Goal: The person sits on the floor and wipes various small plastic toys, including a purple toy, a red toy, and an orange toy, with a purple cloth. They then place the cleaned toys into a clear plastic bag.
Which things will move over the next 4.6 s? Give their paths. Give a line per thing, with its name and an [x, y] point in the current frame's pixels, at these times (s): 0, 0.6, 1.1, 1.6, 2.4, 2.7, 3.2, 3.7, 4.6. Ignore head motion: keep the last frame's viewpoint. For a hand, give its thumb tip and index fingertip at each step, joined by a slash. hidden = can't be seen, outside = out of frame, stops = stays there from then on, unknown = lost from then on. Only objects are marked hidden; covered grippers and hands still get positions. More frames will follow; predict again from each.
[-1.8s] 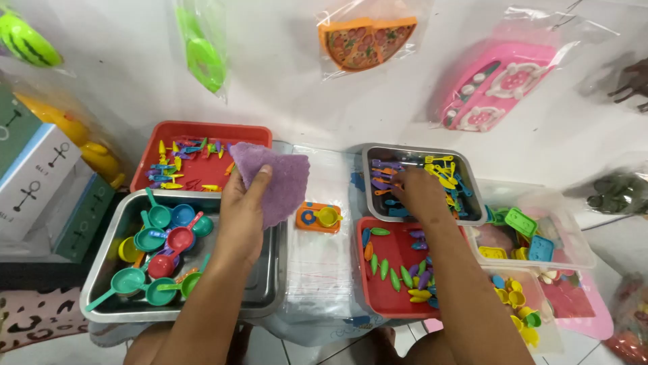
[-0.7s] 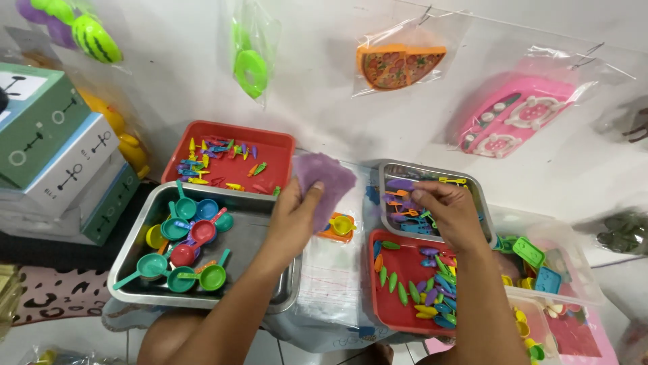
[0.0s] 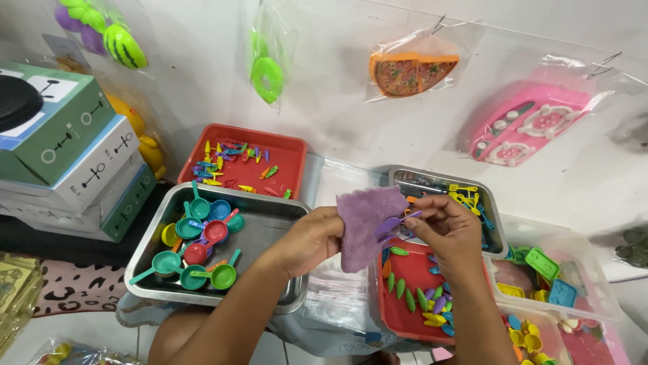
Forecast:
purple cloth: [366, 223] [369, 235] [369, 252] [366, 232] [349, 208] [332, 202] [361, 220] [360, 231] [363, 227]
purple toy utensil set: [395, 225] [381, 244] [387, 231] [381, 220] [392, 203] [391, 217] [377, 203] [376, 209] [381, 211]
left hand: [349, 232]/[360, 230] [370, 229]/[359, 239] [372, 232]/[366, 244] [366, 222]/[370, 223] [336, 191]/[345, 197] [318, 192]/[326, 194] [374, 212]/[371, 213] [369, 226]/[362, 234] [376, 228]/[375, 214]
right hand: [406, 222]/[415, 203] [386, 223]/[387, 213] [386, 226]/[378, 218] [381, 224]/[375, 209] [415, 207]/[415, 199] [410, 210]/[406, 203] [386, 214]/[391, 209] [384, 219]/[386, 211] [395, 210]/[397, 199]

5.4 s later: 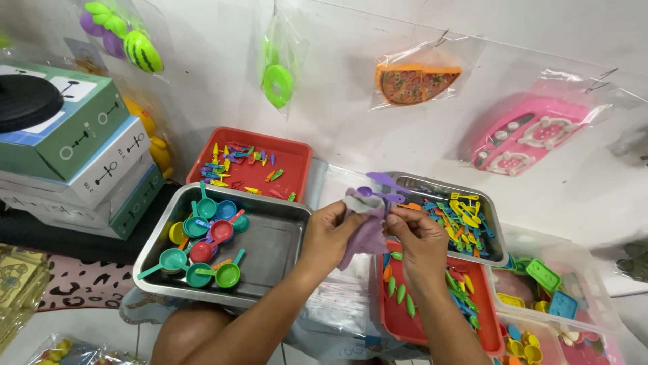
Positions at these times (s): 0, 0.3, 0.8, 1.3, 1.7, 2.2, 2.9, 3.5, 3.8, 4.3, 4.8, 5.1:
purple cloth: [366, 227] [359, 221] [346, 212] [360, 222] [376, 241] [321, 197] [374, 227] [437, 203] [440, 202] [442, 205] [431, 205] [432, 207]
purple toy utensil set: [384, 193] [377, 193] [387, 187] [370, 189] [385, 219] [388, 217] [367, 211] [350, 206] stops
left hand: [367, 215]/[366, 220] [366, 208]/[365, 203] [331, 189]/[348, 206] [360, 208]/[366, 213] [376, 239]/[366, 245] [267, 155]/[315, 170] [368, 225]/[364, 219] [244, 170]/[243, 159] [239, 184]/[240, 180] [236, 147]/[244, 147] [275, 159]/[263, 151] [273, 158]/[267, 150]
right hand: [389, 217]/[393, 209] [384, 221]/[389, 210] [398, 211]/[400, 205] [369, 222]/[370, 217] [392, 219]/[398, 210] [397, 207]/[401, 205] [379, 238]/[376, 220] [451, 201]/[458, 194] [448, 195]/[458, 189] [454, 197]/[459, 187] [441, 198]/[443, 189] [442, 200]/[445, 191]

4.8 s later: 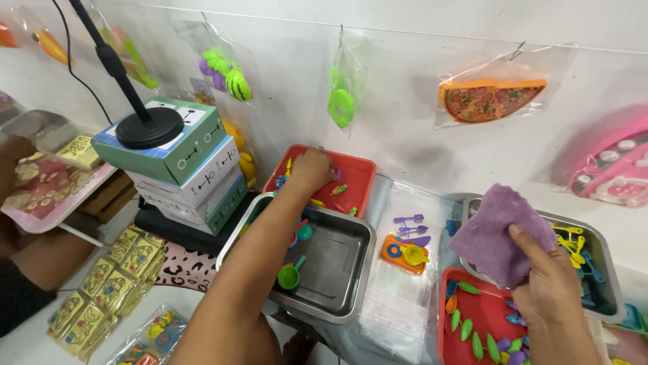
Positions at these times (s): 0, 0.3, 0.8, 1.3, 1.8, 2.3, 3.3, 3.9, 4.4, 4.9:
purple cloth: [500, 235] [501, 237] [458, 239] [452, 248] [446, 252] [445, 259] [406, 242] [415, 275] [442, 236] [426, 251]
small purple toy: hidden hidden [426, 234] [423, 241] [420, 244] [422, 253] hidden [421, 227] [417, 221] [416, 217]
left hand: [337, 176]/[327, 168] [334, 175]/[330, 168] [429, 244]/[419, 222] [424, 256]/[425, 228] [415, 250]/[416, 241] [419, 259]/[419, 250] [399, 222]/[400, 224] [417, 234]/[412, 224] [418, 236]/[409, 221] [415, 235]/[408, 212]
right hand: [513, 228]/[516, 218] [514, 231]/[519, 220] [434, 248]/[453, 233] [433, 246]/[446, 242] [422, 258]/[432, 247] [424, 263]/[431, 258] [411, 252]/[403, 227] [423, 241]/[429, 231] [431, 243]/[447, 224] [443, 233]/[451, 218]

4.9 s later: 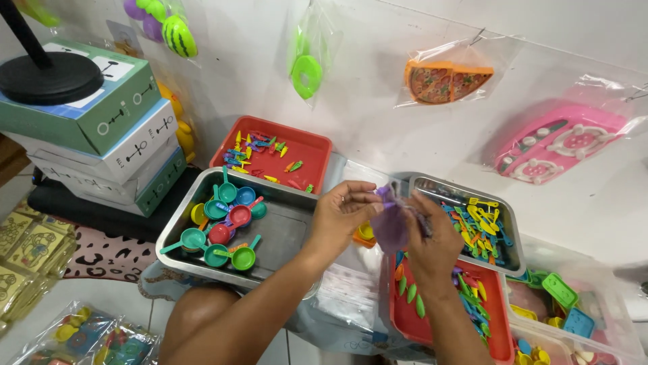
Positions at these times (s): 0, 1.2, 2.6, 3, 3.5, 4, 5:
purple cloth: [392, 223] [401, 222] [393, 226] [383, 235] [385, 232] [380, 229] [383, 235]
pair of green toy vegetables: hidden hidden [408, 211] [401, 224] [408, 211] [402, 217] [396, 232]
left hand: [382, 208]/[374, 186] [404, 211]/[402, 215] [367, 194]/[390, 215] [389, 223]/[389, 220] [397, 218]/[392, 212] [390, 211]/[386, 223] [392, 221]/[390, 213]
right hand: [408, 206]/[416, 192] [448, 213]/[449, 197] [413, 214]/[418, 207] [401, 222]/[400, 213] [397, 223]/[401, 209] [392, 227]/[392, 217] [400, 226]/[402, 212]

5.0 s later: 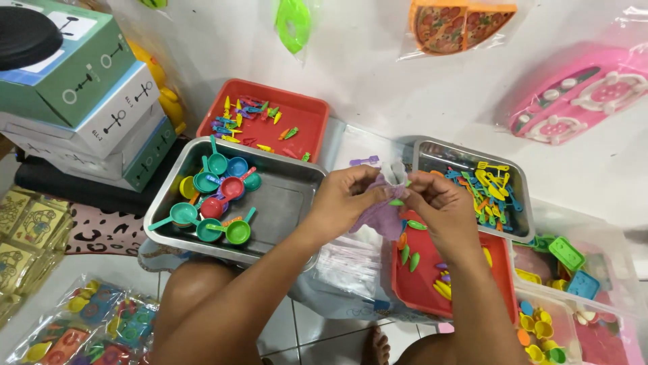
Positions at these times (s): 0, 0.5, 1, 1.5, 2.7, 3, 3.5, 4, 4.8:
purple cloth: [384, 205] [381, 212] [381, 208] [313, 148] [430, 183] [432, 184] [425, 181] [406, 190] [390, 199]
pair of green toy vegetables: [398, 201] [400, 204] [406, 188] [383, 179] [346, 177] stops
red toy pan: [232, 188] [232, 188] [232, 188] [232, 188] [232, 188] [233, 184] [241, 146] [377, 181] [369, 190]
left hand: [394, 190]/[391, 181] [400, 192]/[388, 200] [397, 194]/[374, 197] [282, 111]/[319, 117] [220, 179]/[244, 168] [227, 175]/[237, 177] [243, 141]/[239, 140] [375, 180]/[375, 163] [373, 177]/[372, 195]
right hand: [403, 195]/[405, 179] [395, 191]/[398, 174] [403, 198]/[406, 168] [388, 189]/[389, 171] [438, 175]/[448, 164] [439, 177]/[451, 166] [436, 192]/[436, 178] [389, 194]/[399, 172] [396, 200]/[392, 185]

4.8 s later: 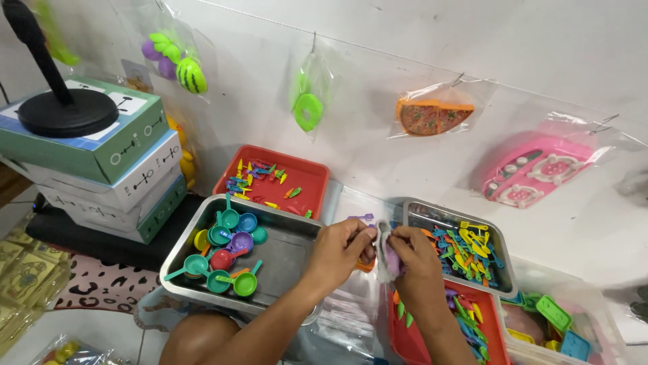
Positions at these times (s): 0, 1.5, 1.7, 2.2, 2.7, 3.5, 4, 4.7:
purple cloth: [388, 251] [395, 254] [404, 246] [432, 241] [398, 247] [419, 236] [401, 241] [414, 237]
red toy pan: [371, 241] [395, 254] [396, 248] [409, 244] [394, 239] [394, 229] [381, 224] [361, 217]
left hand: [373, 230]/[373, 246] [381, 251]/[375, 267] [384, 248]/[387, 255] [401, 256]/[403, 260] [390, 252]/[387, 265] [384, 248]/[386, 249] [388, 244]/[377, 236] [349, 210]/[351, 207]
right hand: [392, 252]/[389, 238] [392, 245]/[390, 239] [399, 238]/[401, 242] [420, 227]/[421, 262] [389, 240]/[389, 255] [401, 242]/[403, 232] [389, 252]/[392, 236] [426, 218]/[416, 224]

